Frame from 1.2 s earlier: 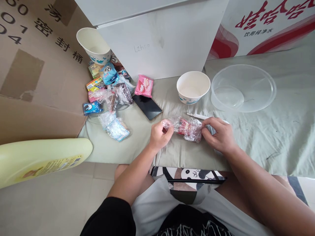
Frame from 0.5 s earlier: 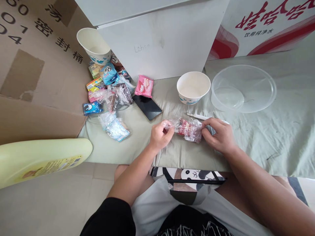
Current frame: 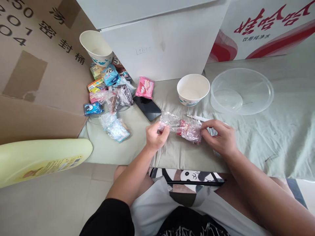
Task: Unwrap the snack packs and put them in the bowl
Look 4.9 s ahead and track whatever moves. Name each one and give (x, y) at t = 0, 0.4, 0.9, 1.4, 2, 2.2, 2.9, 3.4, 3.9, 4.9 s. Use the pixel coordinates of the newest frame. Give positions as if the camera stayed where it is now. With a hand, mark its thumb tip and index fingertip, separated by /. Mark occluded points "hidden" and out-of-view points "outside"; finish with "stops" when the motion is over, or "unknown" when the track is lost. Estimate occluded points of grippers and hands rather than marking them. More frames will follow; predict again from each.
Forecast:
red and orange snack packs: (189, 130) (186, 128) (185, 132) (185, 132) (185, 137) (187, 132) (186, 125) (195, 129) (226, 106) (234, 98)
clear plastic wrap: (179, 125) (178, 125) (185, 132) (176, 134) (174, 148) (175, 149) (175, 145) (180, 143) (183, 134) (174, 137)
left hand: (168, 126)/(163, 134) (163, 123)/(159, 132) (169, 126)/(162, 111) (154, 138)/(155, 143) (172, 133)/(169, 130) (181, 136)/(177, 124) (171, 126)/(177, 126) (165, 127)/(166, 130) (162, 124)/(154, 132) (158, 125)/(150, 131)
right hand: (206, 128)/(202, 130) (210, 130)/(204, 129) (201, 135)/(204, 123) (207, 138)/(204, 141) (184, 150)/(182, 149) (188, 143)/(190, 147) (187, 141)/(179, 130) (192, 135)/(189, 121) (228, 112)/(235, 96) (195, 145)/(179, 133)

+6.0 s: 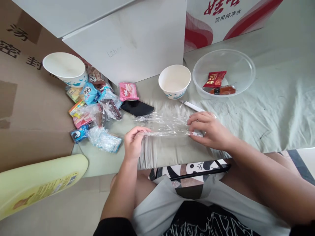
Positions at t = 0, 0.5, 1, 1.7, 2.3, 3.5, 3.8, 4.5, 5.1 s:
clear plastic wrap: (167, 125) (173, 118) (169, 121) (170, 124) (177, 146) (176, 137) (176, 139) (173, 137) (174, 137)
left hand: (144, 131)/(146, 134) (145, 128)/(147, 130) (140, 124)/(140, 124) (146, 127)/(147, 126) (161, 147)/(159, 144) (167, 137)/(152, 119) (165, 132)/(163, 124) (170, 139)/(169, 129) (168, 135)/(167, 127)
right hand: (190, 133)/(192, 135) (203, 110)/(207, 111) (202, 112)/(200, 115) (197, 118)/(193, 110) (190, 137)/(184, 130) (179, 136)/(181, 118) (179, 138)/(181, 117) (178, 141)/(169, 135) (182, 133)/(175, 129)

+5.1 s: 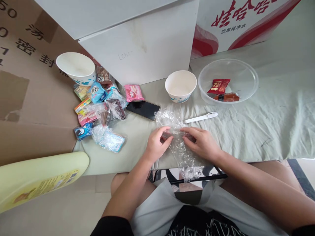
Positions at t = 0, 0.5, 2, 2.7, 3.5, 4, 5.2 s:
clear plastic wrap: (177, 139) (179, 141) (188, 141) (175, 137) (176, 143) (177, 143) (176, 139)
left hand: (171, 137)/(171, 129) (171, 137)/(172, 136) (175, 135)/(164, 121) (164, 131)/(169, 136) (164, 133)/(174, 138) (167, 138)/(176, 141) (171, 136)/(170, 137)
right hand: (185, 136)/(179, 131) (183, 145)/(186, 145) (192, 139)/(186, 118) (184, 139)/(182, 124) (182, 143)/(179, 126) (183, 142)/(179, 127) (185, 136)/(187, 136)

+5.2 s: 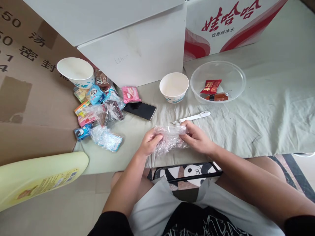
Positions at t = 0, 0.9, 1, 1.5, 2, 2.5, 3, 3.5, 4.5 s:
clear plastic wrap: (170, 138) (181, 131) (182, 128) hidden hidden hidden hidden hidden hidden
white utility knife: (193, 117) (193, 117) (193, 117) (193, 117) (193, 117) (186, 124) (183, 119) (177, 137) (187, 116)
blue and white snack packs: (111, 140) (111, 140) (111, 140) (111, 140) (111, 140) (117, 147) (169, 129) (162, 121) (176, 135)
clear plastic wrap: (109, 139) (109, 139) (109, 139) (109, 139) (109, 139) (117, 147) (169, 129) (162, 121) (176, 135)
left hand: (165, 135)/(165, 136) (187, 138)/(183, 127) (188, 132)/(181, 122) (176, 89)/(175, 85) (138, 80)/(138, 82) (123, 152)/(118, 139) (172, 137)/(171, 123) (165, 127)/(167, 117) (169, 134)/(166, 120)
right hand: (178, 134)/(180, 135) (184, 138)/(183, 139) (191, 135)/(184, 132) (200, 115)/(196, 115) (198, 120)/(192, 118) (195, 125)/(189, 121) (176, 134)/(177, 126) (174, 138)/(169, 136) (190, 120)/(187, 116)

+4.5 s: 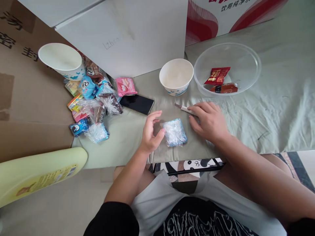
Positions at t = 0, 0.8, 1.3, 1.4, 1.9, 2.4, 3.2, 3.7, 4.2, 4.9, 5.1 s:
white utility knife: (188, 111) (197, 113) stops
blue and white snack packs: (175, 132) (168, 135) (167, 134) (167, 131) (170, 127) (170, 121) (170, 125) (168, 128) (165, 130) (186, 132) (203, 119)
clear plastic wrap: (175, 132) (166, 132) (163, 130) (162, 129) (164, 126) (170, 122) (171, 134) (166, 143) (159, 147) (156, 146) (160, 138)
left hand: (168, 132)/(164, 115) (159, 120)/(159, 120) (148, 112)/(148, 118) (147, 112)/(147, 117) (143, 112)/(145, 117) (157, 121)/(157, 117) (154, 145)/(144, 156) (163, 135)/(163, 125) (156, 124)/(154, 130) (147, 120)/(144, 125) (146, 120)/(144, 125)
right hand: (190, 116)/(187, 110) (176, 135)/(172, 127) (178, 132)/(170, 132) (181, 129)/(171, 128) (188, 131)/(179, 131) (185, 124)/(183, 119) (187, 132)/(192, 138) (182, 130)/(180, 130) (174, 138)/(170, 136) (179, 136)/(175, 125) (191, 128)/(188, 115)

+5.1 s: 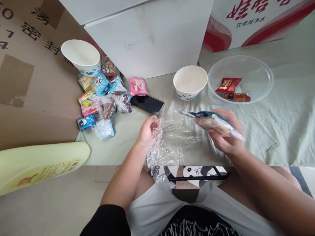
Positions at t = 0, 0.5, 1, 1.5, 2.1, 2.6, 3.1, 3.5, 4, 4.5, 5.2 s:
blue and white snack packs: (217, 123) (267, 86) (235, 80) stops
clear plastic wrap: (170, 139) (178, 142) (176, 150) (172, 152) (182, 144) (181, 139) (181, 137) (177, 138) (177, 139) stops
left hand: (157, 120)/(153, 125) (159, 121)/(155, 126) (162, 126)/(156, 131) (162, 126)/(156, 131) (150, 118)/(163, 119) (163, 123)/(160, 122) (165, 127)/(160, 120) (163, 123)/(161, 121) (164, 123)/(162, 123) (160, 120)/(158, 121) (159, 119)/(152, 119)
right hand: (204, 131)/(202, 118) (238, 100)/(238, 85) (196, 142)/(189, 130) (188, 143)/(186, 128) (196, 122)/(199, 126) (204, 119)/(206, 115) (200, 121)/(201, 123) (195, 126)/(198, 126) (194, 125)/(197, 128) (194, 128)/(197, 129) (201, 121)/(203, 107)

